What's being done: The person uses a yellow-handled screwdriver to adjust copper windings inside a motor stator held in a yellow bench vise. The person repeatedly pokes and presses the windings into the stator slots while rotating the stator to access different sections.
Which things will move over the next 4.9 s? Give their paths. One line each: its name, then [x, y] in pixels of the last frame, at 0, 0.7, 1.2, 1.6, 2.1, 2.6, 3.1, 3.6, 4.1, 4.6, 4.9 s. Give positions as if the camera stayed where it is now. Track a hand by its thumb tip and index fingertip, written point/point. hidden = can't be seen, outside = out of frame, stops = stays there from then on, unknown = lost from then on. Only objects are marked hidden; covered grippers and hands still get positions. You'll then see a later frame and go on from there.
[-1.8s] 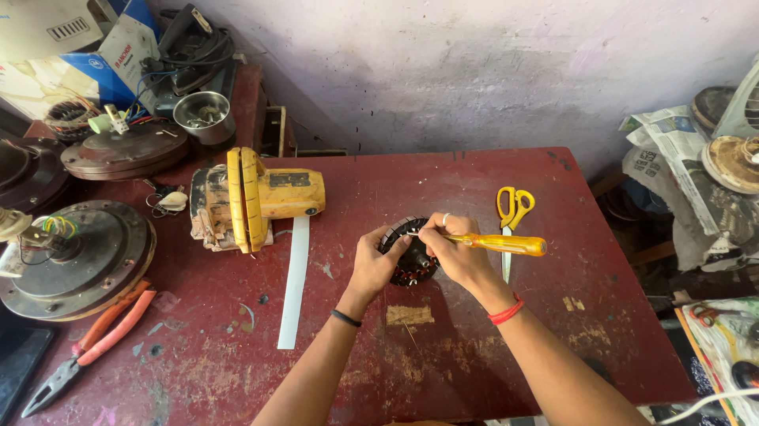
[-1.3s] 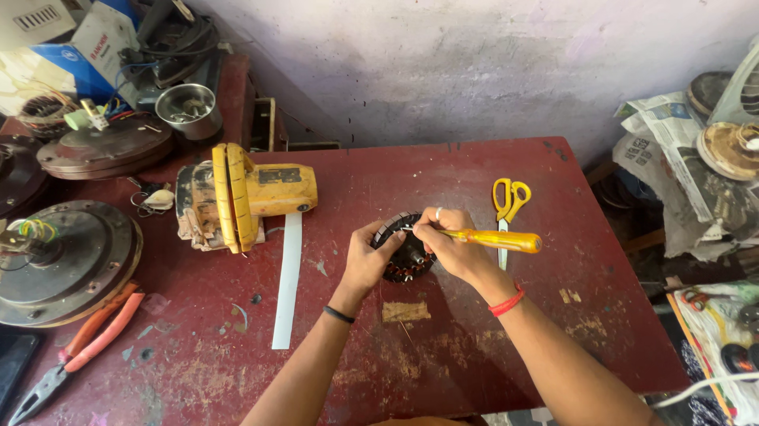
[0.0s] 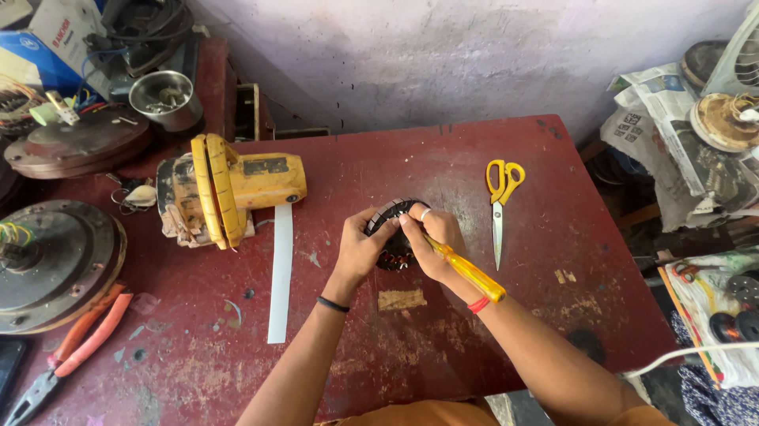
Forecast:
black motor stator with copper windings: [395, 234] [407, 234] [410, 231] [408, 229] [408, 232] [406, 230] [397, 238] [407, 233] [407, 237] stops
yellow-handled screwdriver: [454, 260] [492, 254] [478, 203] [456, 206] [456, 180] [450, 194] [444, 178] [481, 270] [470, 255] [501, 195] [475, 220]
left hand: [397, 220]/[399, 218] [412, 219]/[401, 208] [412, 217]/[402, 207] [410, 217]/[403, 210] [406, 215]/[400, 208] [409, 216]/[403, 207] [371, 218]/[394, 211] [383, 217]/[403, 213] [386, 220]/[403, 221] [379, 227]/[374, 211] [385, 246]/[404, 226]
right hand: [404, 215]/[413, 228] [425, 211]/[428, 225] [418, 200]/[428, 212] [411, 200]/[423, 205] [415, 201]/[429, 206] [413, 202]/[422, 201] [399, 205]/[413, 217] [420, 221]/[422, 229] [410, 220]/[416, 228] [489, 225]/[484, 209] [486, 244]/[489, 237]

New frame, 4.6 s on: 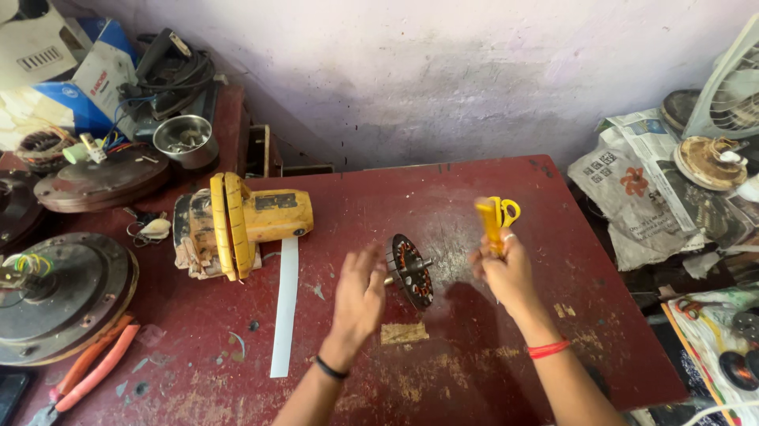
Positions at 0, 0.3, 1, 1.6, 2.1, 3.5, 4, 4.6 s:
black motor stator with copper windings: [412, 271] [412, 273] [424, 270] [422, 276] [427, 276] [396, 234] [405, 235] [404, 233]
yellow-handled screwdriver: [491, 231] [471, 254] [462, 275] stops
thin copper wire strand: hidden hidden hidden hidden hidden [419, 323] [440, 308] hidden
left hand: [381, 262]/[376, 246] [387, 280]/[405, 260] [405, 291]/[409, 271] [402, 295]/[429, 263] [407, 297]/[427, 271] [375, 213]/[385, 222] [390, 208]/[400, 220] [384, 206]/[394, 215]
right hand: [486, 259]/[481, 244] [485, 278]/[488, 271] [458, 288]/[456, 298] [425, 282]/[429, 274] [427, 301]/[428, 295] [430, 338]/[423, 333] [442, 330]/[422, 304] [430, 338]/[428, 340]

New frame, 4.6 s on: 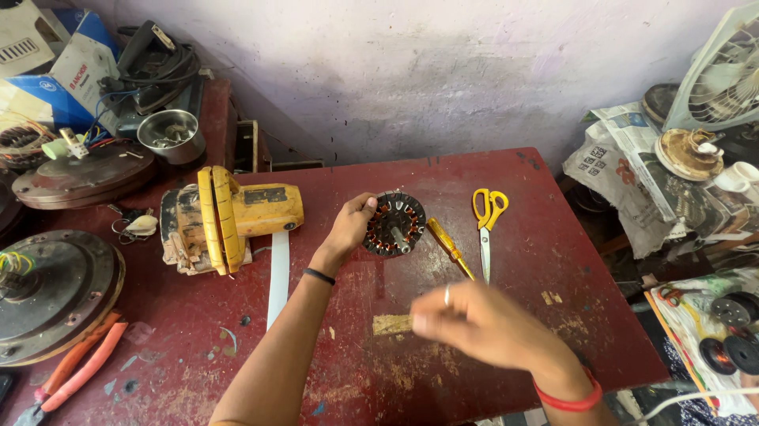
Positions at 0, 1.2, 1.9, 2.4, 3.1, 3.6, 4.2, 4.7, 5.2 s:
black motor stator with copper windings: [394, 225] [400, 228] [402, 226] [402, 228] [407, 229] [411, 229] [417, 231] [419, 234] [412, 236]
thin copper wire strand: hidden [431, 226] [422, 273] [416, 278] [439, 388] [444, 378] [456, 316] [459, 323] [476, 356]
left hand: [373, 198]/[384, 206] [389, 204]/[396, 215] [385, 203]/[393, 214] [386, 204]/[393, 214] [389, 210]/[397, 206] [400, 219]/[404, 205] [414, 225]/[407, 223] [414, 232]/[411, 229] [400, 231]/[412, 225]
right hand: [421, 326]/[419, 328] [430, 219]/[431, 217] [423, 245]/[416, 231] [414, 240]/[417, 238] [399, 266]/[417, 253] [420, 239]/[425, 241] [418, 199]/[418, 205] [452, 184]/[452, 184] [460, 236]/[466, 223]

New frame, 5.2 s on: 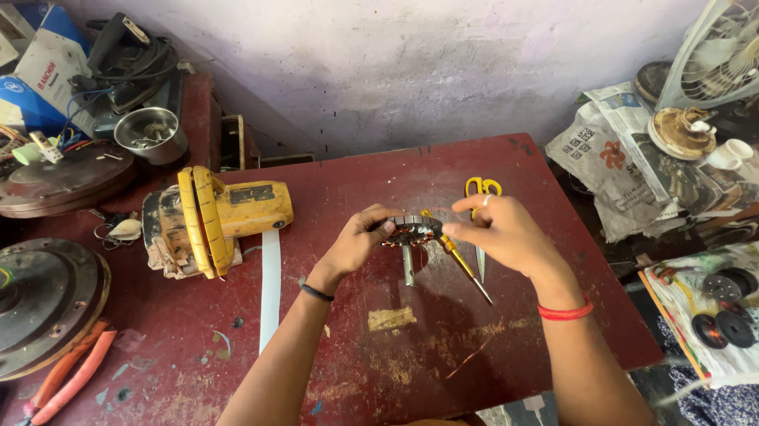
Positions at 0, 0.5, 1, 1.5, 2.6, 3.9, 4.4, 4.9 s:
black motor stator with copper windings: [407, 231] [395, 226] [383, 225] [378, 220] [400, 219] [401, 216] [403, 218] [408, 218]
yellow-handled screwdriver: [458, 257] [458, 257] [458, 257] [458, 257] [472, 185] [405, 141] [444, 171] [503, 216]
thin copper wire strand: [474, 353] [480, 362] [486, 373] [493, 386] hidden hidden hidden hidden
left hand: [394, 226]/[407, 219] [373, 217]/[388, 211] [379, 217]/[376, 200] [356, 228]/[367, 187] [393, 218]/[395, 208] [396, 211]/[390, 195] [401, 209]/[395, 204] [405, 213]/[400, 206]
right hand: [456, 230]/[461, 217] [464, 287]/[464, 292] [429, 322]/[422, 322] [532, 200]/[530, 210] [430, 201]/[432, 200] [394, 179]/[402, 175] [410, 194]/[414, 194] [451, 211]/[453, 211]

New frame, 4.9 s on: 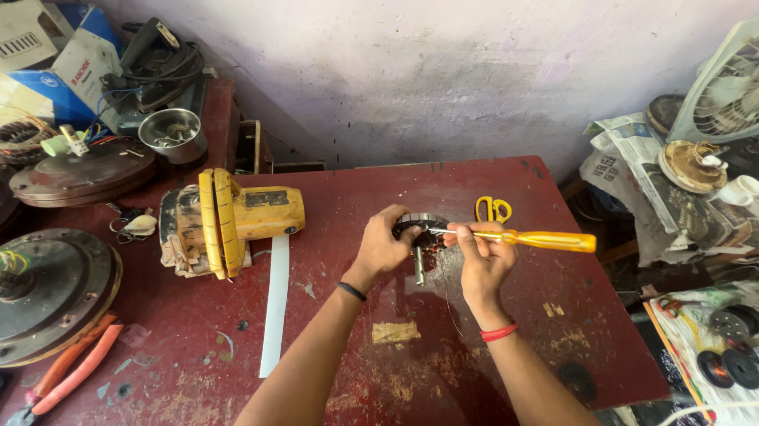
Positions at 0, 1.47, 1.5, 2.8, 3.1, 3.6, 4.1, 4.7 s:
yellow-handled screwdriver: [516, 238] [461, 267] [460, 267] [489, 219] [471, 173] [464, 248] [497, 238] [497, 236]
left hand: [415, 228]/[411, 220] [407, 221]/[405, 210] [407, 221]/[405, 209] [421, 219]/[413, 209] [418, 218]/[409, 209] [401, 219]/[397, 214] [424, 221]/[422, 211] [426, 218]/[419, 209]
right hand: [463, 229]/[464, 229] [423, 228]/[420, 228] [422, 228]/[419, 228] [442, 201]/[439, 212] [435, 188]/[437, 196] [418, 219]/[415, 226] [446, 212]/[444, 220] [450, 214]/[447, 224]

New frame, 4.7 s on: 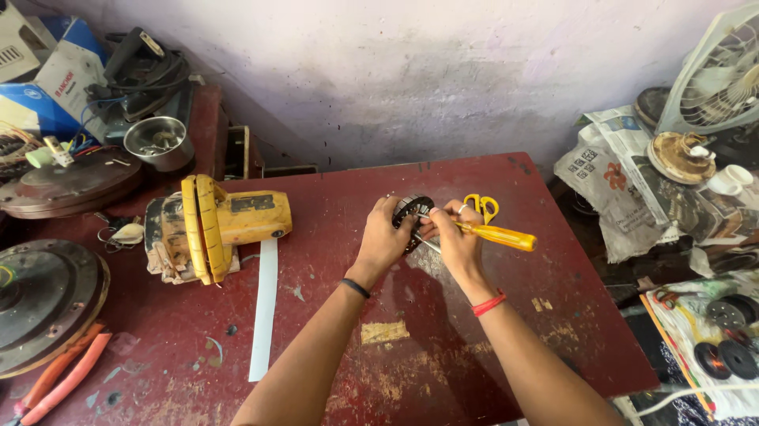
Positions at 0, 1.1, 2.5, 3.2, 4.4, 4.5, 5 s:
yellow-handled screwdriver: [482, 231] [467, 186] [474, 223] [478, 253] [468, 247] [466, 246] [456, 254]
left hand: [413, 216]/[406, 207] [412, 214]/[406, 210] [402, 220]/[401, 208] [401, 219]/[398, 210] [397, 216]/[394, 214] stops
right hand: [436, 211]/[433, 221] [426, 193]/[427, 201] [426, 208]/[425, 217] [431, 218]/[428, 226] [421, 212]/[418, 219] [419, 212]/[416, 219] [412, 216]/[411, 219]

